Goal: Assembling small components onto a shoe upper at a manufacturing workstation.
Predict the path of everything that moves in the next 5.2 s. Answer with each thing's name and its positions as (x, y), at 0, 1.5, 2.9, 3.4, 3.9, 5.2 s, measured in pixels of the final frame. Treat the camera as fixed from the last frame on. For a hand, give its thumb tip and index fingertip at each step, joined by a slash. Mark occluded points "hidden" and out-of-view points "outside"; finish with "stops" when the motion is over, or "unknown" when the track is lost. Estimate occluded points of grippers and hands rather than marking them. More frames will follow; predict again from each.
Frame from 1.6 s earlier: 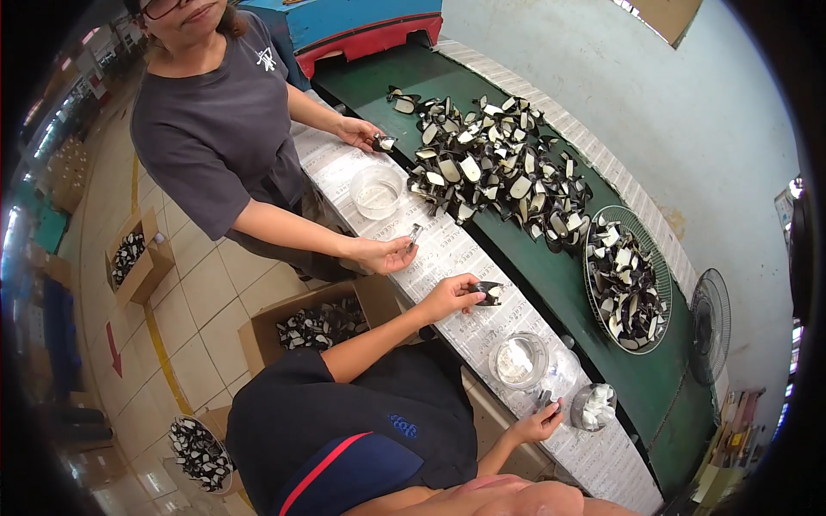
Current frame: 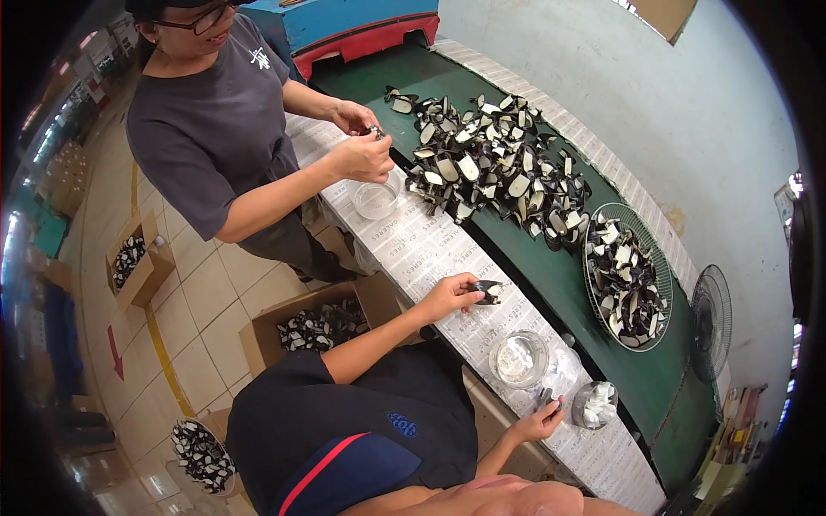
black and white plastic shell piece: (487, 292) (487, 292) (485, 292) (485, 292) (484, 309) (504, 379)
small gray hand tool: (546, 400) (548, 401) (549, 400) (549, 401) (549, 402) (526, 404)
left hand: (481, 296)/(483, 291) (481, 296)/(482, 291) (479, 296)/(481, 291) (479, 295)/(480, 290) (476, 305)/(478, 307) (496, 370)/(491, 373)

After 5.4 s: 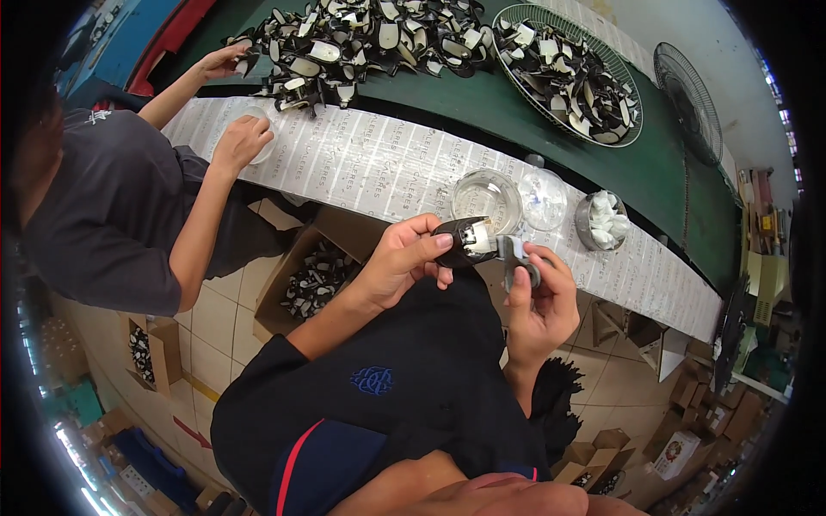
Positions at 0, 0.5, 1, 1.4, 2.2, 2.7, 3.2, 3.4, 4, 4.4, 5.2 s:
black and white plastic shell piece: (466, 241) (467, 240) (477, 244) (483, 246) (488, 243) (540, 55) hidden hidden hidden hidden hidden
small gray hand tool: (516, 261) (551, 260) (550, 269) (527, 249) (581, 255) (561, 280) (555, 272) (556, 264) (544, 260) (548, 255) (547, 250)
left hand: (445, 237)/(445, 243) (448, 238)/(447, 242) (461, 254)/(458, 249) (470, 257)/(466, 249) (468, 244)/(466, 240) (551, 73)/(537, 48) (401, 49)/(398, 27) (390, 45)/(390, 21) (445, 80)/(453, 55) (456, 81)/(468, 56) (465, 108)/(464, 73)
right hand: (512, 271)/(531, 257) (551, 268)/(567, 259) (554, 283)/(571, 267) (523, 257)/(539, 242) (591, 261)/(601, 249) (575, 284)/(577, 272) (568, 282)/(569, 273) (571, 276)/(573, 266) (559, 265)/(561, 257) stops

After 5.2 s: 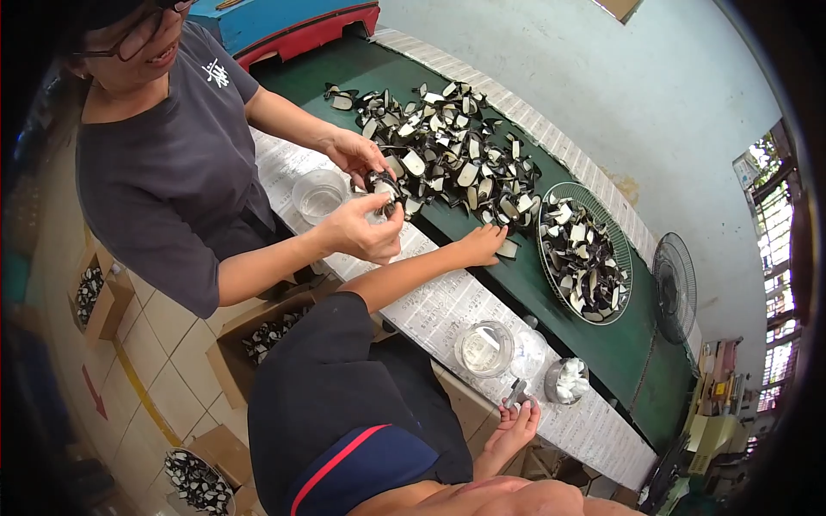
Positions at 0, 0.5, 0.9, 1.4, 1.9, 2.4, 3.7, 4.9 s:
small gray hand tool: (519, 393) (520, 395) (525, 394) (520, 397) (515, 403) (516, 402) (530, 388) (501, 375)
black and white plastic shell piece: (507, 248) (509, 241) (600, 226) hidden hidden hidden hidden hidden
black and white plastic shell piece: hidden hidden hidden hidden hidden (474, 149) (486, 314) (482, 352)
left hand: (495, 258)/(507, 229) (502, 256)/(504, 228) (599, 245)/(588, 212) (540, 215)/(535, 192) (479, 189)/(480, 177) (473, 176)/(476, 162) (473, 316)/(486, 302) (474, 357)/(482, 350)
right hand: (529, 404)/(531, 398) (530, 404)/(531, 398) (538, 403)/(539, 398) (532, 406)/(533, 401) (527, 411)/(524, 412) (528, 411)/(527, 412) (534, 399)/(546, 385) (492, 382)/(503, 370)

